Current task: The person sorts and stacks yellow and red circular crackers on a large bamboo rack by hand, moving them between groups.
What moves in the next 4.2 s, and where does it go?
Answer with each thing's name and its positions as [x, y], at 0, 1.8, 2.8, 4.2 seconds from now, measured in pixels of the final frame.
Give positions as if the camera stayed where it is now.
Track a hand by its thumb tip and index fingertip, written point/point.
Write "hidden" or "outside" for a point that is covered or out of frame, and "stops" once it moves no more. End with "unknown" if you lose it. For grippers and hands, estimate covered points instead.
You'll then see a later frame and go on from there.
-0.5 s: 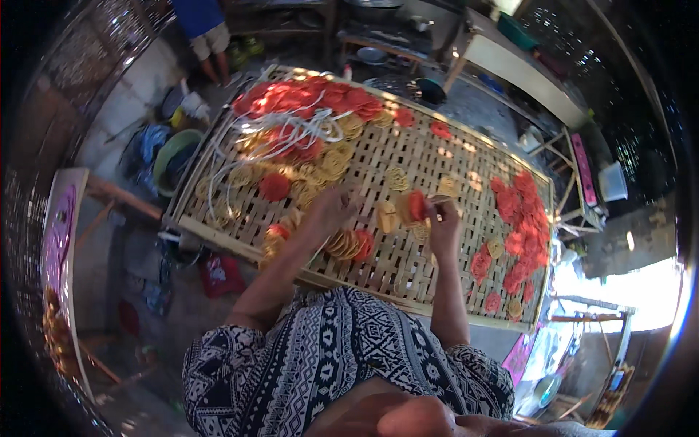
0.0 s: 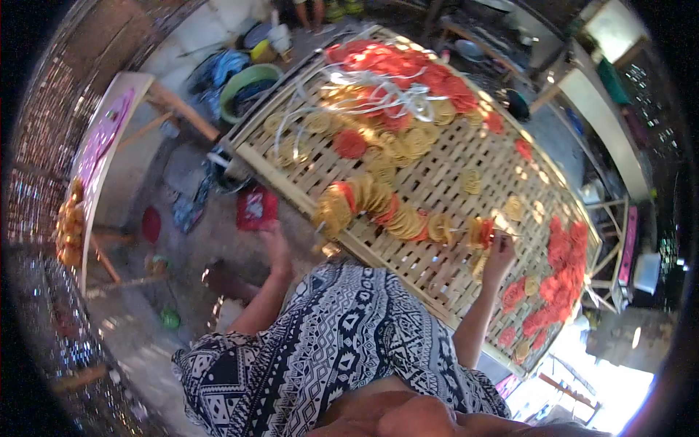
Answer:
small stack of yellow and red crackers: [481, 233] [495, 240] [483, 246] [481, 248]
thin threading skewer: [505, 234] [521, 244] [504, 258] [496, 253]
left hand: [280, 218]/[285, 216] [439, 241]/[449, 232] [455, 242]/[451, 238] [451, 239]/[448, 238]
right hand: [498, 234]/[495, 236] [516, 241]/[509, 238] [502, 255]/[498, 251] [499, 259]/[496, 252]

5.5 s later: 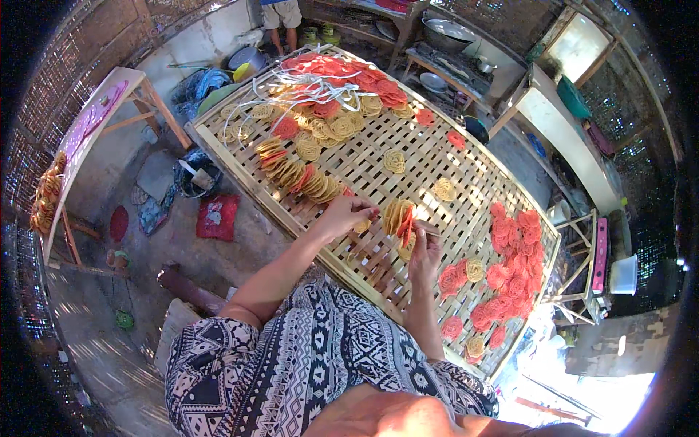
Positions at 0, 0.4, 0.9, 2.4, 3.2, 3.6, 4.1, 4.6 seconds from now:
small stack of yellow and red crackers: [399, 220] [412, 217] [416, 217] [402, 227] stops
thin threading skewer: [422, 229] [434, 226] [442, 218] [425, 229] [440, 230] [449, 232] [443, 228] [441, 229]
left hand: [373, 209]/[377, 209] [378, 198]/[378, 199] [387, 216]/[387, 210] [405, 237]/[408, 220] [400, 246]/[409, 205] [395, 241]/[401, 204] [398, 241]/[400, 206] [395, 241]/[398, 212]
right hand: [419, 229]/[418, 225] [430, 227]/[426, 224] [441, 216]/[437, 218] [411, 233]/[412, 233] [430, 225]/[427, 224] stops

